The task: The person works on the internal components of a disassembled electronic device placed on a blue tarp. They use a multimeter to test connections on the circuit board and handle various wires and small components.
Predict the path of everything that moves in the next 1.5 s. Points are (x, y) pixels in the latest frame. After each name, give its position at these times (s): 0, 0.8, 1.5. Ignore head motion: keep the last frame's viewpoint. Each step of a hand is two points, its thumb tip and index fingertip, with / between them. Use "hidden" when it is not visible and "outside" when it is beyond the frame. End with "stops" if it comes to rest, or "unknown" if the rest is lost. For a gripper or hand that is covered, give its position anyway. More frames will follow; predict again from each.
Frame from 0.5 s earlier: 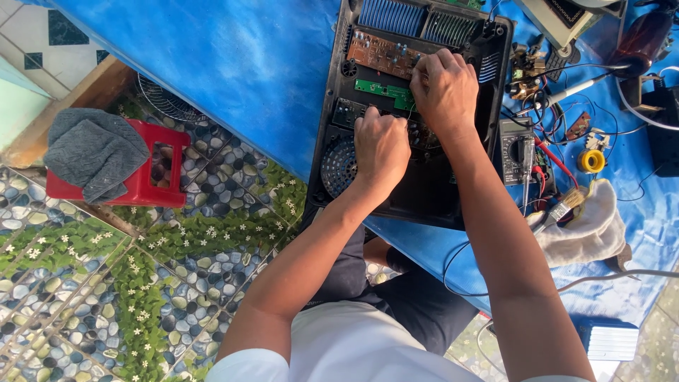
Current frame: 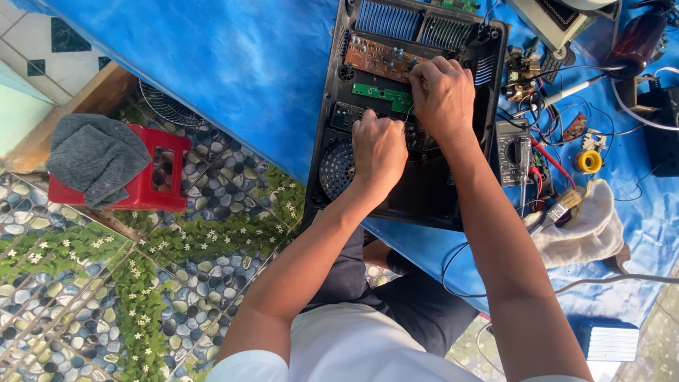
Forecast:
right hand: (414, 77)/(415, 78) (419, 83)/(411, 78) (423, 95)/(410, 83)

